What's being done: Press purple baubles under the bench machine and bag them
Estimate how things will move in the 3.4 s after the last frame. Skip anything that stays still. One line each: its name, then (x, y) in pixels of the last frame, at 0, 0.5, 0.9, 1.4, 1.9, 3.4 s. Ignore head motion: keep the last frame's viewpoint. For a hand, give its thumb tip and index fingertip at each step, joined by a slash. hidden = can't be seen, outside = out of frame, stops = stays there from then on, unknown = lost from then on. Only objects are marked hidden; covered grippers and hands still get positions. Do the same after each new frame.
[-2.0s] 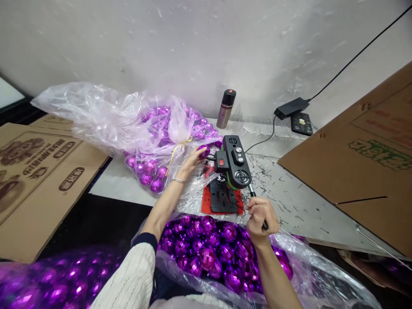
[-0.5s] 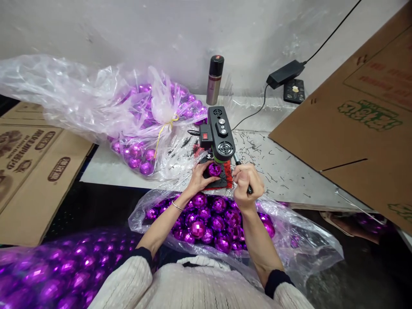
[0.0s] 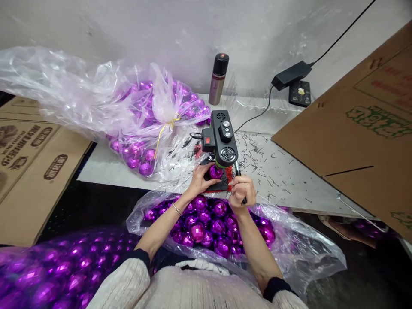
purple faceted bauble: (216, 172) (216, 171) (216, 171) (203, 176) hidden hidden
bench press machine's black lever handle: (241, 191) (241, 191) (239, 191) (251, 186) (246, 190) (252, 183)
left hand: (221, 181)/(216, 165) (221, 180)/(216, 164) (221, 179)/(216, 163) (209, 186)/(203, 168) (183, 218)/(181, 201) (117, 123)/(93, 120)
right hand: (239, 188)/(230, 192) (238, 189)/(230, 192) (237, 189)/(229, 192) (249, 173)/(238, 187) (246, 179)/(234, 187) (218, 190)/(220, 182)

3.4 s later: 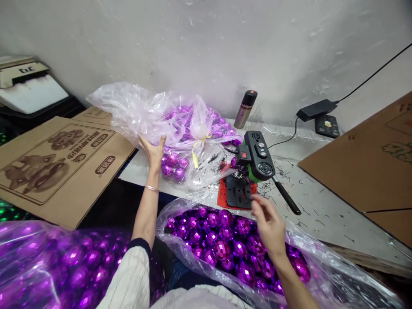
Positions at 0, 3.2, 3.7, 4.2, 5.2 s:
clear bag of purple baubles with yellow tie: (187, 137) hidden (180, 144) (183, 143) (184, 140)

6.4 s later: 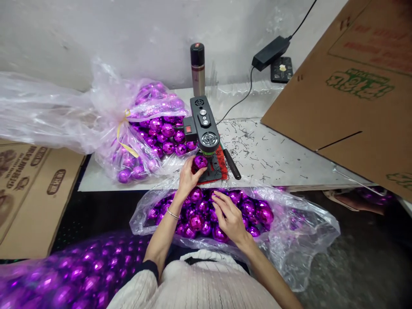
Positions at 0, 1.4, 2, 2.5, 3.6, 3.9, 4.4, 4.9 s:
purple faceted bauble: (200, 162) (208, 164) (209, 165) (209, 164) hidden hidden hidden hidden
bench press machine's black lever handle: (232, 165) (232, 169) (228, 175) (223, 175) (229, 172) (230, 173) (229, 172) (232, 168)
left hand: (204, 167)/(196, 156) (214, 172)/(206, 156) (215, 173)/(208, 157) (214, 172)/(207, 157) (176, 187)/(182, 184) (188, 151)/(182, 145) (185, 163)/(180, 151) (178, 158)/(180, 157)
right hand: (215, 205)/(208, 197) (219, 169)/(216, 164) (225, 173)/(221, 177) (222, 174)/(217, 177) (225, 162)/(220, 174) (224, 162)/(219, 174) (223, 163)/(219, 174) (225, 156)/(221, 170)

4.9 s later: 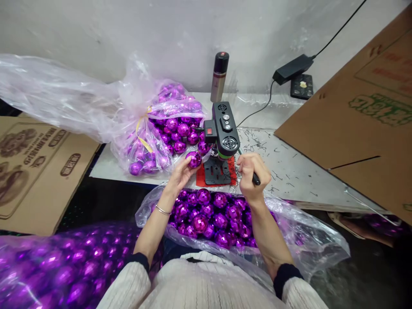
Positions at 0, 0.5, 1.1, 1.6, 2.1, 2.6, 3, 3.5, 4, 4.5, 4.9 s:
purple faceted bauble: (194, 160) (212, 164) (216, 166) (219, 167) (219, 167) (219, 167) (218, 166) (185, 203) hidden hidden hidden
bench press machine's black lever handle: (252, 173) (253, 174) (252, 175) (249, 177) (243, 180) (241, 179) (243, 179) (248, 177) stops
left hand: (192, 156)/(193, 156) (219, 171)/(211, 157) (223, 173)/(216, 157) (224, 175)/(218, 159) (224, 175)/(219, 160) (224, 175)/(219, 160) (223, 174)/(218, 158) (190, 210)/(187, 192) (186, 150)/(184, 139) (192, 152)/(194, 145) (190, 145)/(187, 138)
right hand: (246, 161)/(239, 173) (246, 160)/(238, 172) (244, 163)/(237, 174) (242, 168)/(235, 176) (237, 176)/(231, 179) (237, 176)/(231, 180) (240, 173)/(233, 180) (243, 167)/(235, 178) stops

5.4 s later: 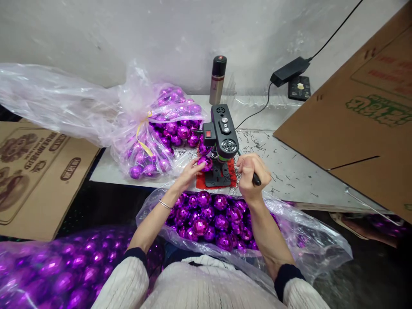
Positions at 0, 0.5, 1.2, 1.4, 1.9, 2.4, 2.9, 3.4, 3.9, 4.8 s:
purple faceted bauble: (205, 164) (213, 168) (217, 169) (218, 169) (218, 169) (217, 168) (217, 222) hidden hidden hidden
purple faceted bauble: hidden hidden hidden hidden hidden hidden hidden (192, 142) (194, 140) (212, 168)
bench press machine's black lever handle: (253, 174) (252, 176) (243, 181) (242, 182) (241, 183) (252, 175) (248, 178) (247, 178) (247, 180) (250, 177)
left hand: (205, 163)/(204, 160) (219, 174)/(212, 162) (222, 176)/(217, 161) (221, 176)/(217, 161) (221, 176)/(216, 161) (222, 175)/(216, 160) (215, 233)/(218, 212) (193, 147)/(193, 141) (199, 143)/(192, 134) (216, 173)/(211, 163)
right hand: (244, 161)/(237, 173) (244, 163)/(237, 175) (238, 175)/(232, 181) (237, 176)/(231, 182) (236, 179)/(231, 182) (245, 164)/(237, 177) (243, 166)/(236, 178) (243, 167)/(235, 179) (242, 168)/(234, 180) (244, 166)/(236, 177)

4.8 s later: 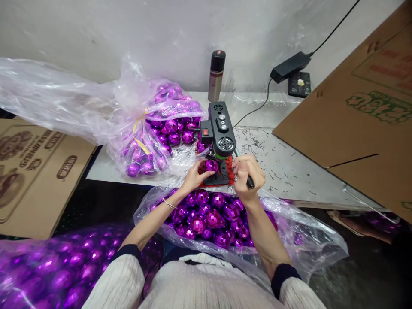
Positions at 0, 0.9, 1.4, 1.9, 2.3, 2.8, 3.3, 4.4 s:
purple faceted bauble: (210, 166) (216, 166) (216, 167) (215, 166) (248, 224) hidden hidden hidden
purple faceted bauble: (200, 147) (200, 147) (200, 147) (200, 147) (200, 147) (200, 147) hidden (212, 165)
bench press machine's black lever handle: (247, 176) (240, 180) (239, 180) (246, 177) (247, 173) (247, 178) (245, 179) (248, 175)
left hand: (215, 171)/(210, 161) (221, 173)/(215, 159) (221, 173)/(215, 159) (220, 171)/(215, 157) (249, 239)/(248, 212) (200, 163)/(202, 159) unknown
right hand: (241, 164)/(234, 176) (235, 175)/(229, 180) (235, 177)/(229, 180) (241, 166)/(233, 176) (235, 163)/(230, 169) (235, 168)/(231, 176) (235, 169)/(230, 177) (238, 162)/(232, 173)

